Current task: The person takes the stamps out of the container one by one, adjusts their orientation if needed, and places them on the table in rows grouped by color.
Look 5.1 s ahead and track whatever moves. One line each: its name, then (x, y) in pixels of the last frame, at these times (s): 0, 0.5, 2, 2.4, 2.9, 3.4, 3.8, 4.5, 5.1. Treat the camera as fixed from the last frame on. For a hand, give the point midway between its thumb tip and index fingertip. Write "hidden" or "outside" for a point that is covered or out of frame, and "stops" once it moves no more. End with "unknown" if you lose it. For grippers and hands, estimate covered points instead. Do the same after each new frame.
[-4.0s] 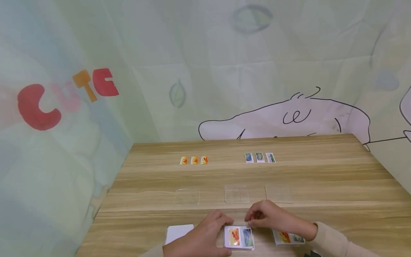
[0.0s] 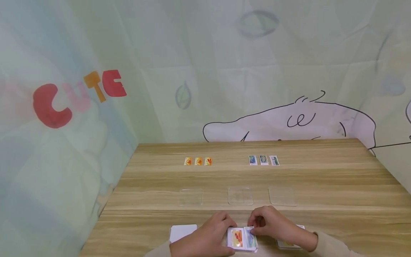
blue-green landscape stamp: (250, 238) (250, 238) (253, 236) (253, 234) (254, 230) (256, 226) (258, 223) (262, 217) (266, 213)
right hand: (240, 227) (241, 225) (243, 224) (245, 222) (246, 219) (248, 215) (251, 212) (255, 207) (260, 203)

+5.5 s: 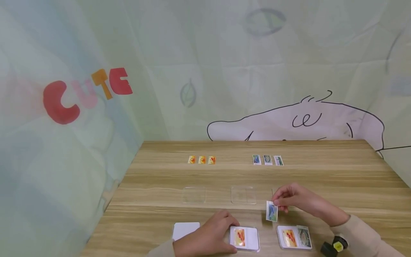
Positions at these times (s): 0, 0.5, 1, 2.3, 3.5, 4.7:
blue-green landscape stamp: (272, 211) (275, 208) (278, 203) (286, 188) (292, 180) (294, 171)
right hand: (265, 202) (268, 198) (271, 194) (280, 180) (286, 173) (287, 165)

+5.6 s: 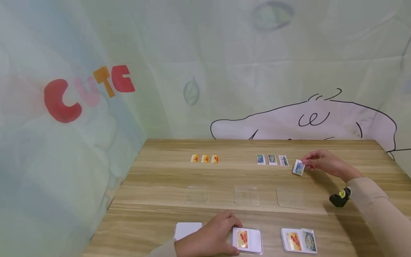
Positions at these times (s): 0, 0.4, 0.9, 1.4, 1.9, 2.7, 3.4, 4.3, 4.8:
right hand: (292, 162) (292, 160) (291, 158) (289, 156) stops

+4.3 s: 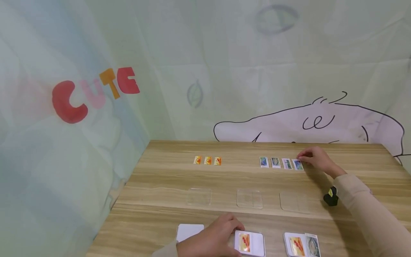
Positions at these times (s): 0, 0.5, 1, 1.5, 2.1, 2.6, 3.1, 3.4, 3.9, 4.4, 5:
right hand: (289, 158) (290, 158) (288, 160) (285, 162) (280, 164) (276, 167) (271, 172) (268, 175) (266, 177) (262, 180) (257, 184)

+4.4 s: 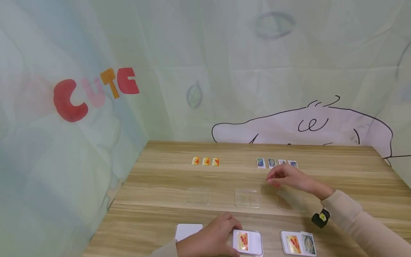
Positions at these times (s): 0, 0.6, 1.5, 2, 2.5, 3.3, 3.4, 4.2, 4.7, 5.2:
right hand: (259, 180) (254, 184) (248, 194) (245, 203) (243, 208) (240, 215) (239, 216) (237, 222) (236, 225) (234, 227)

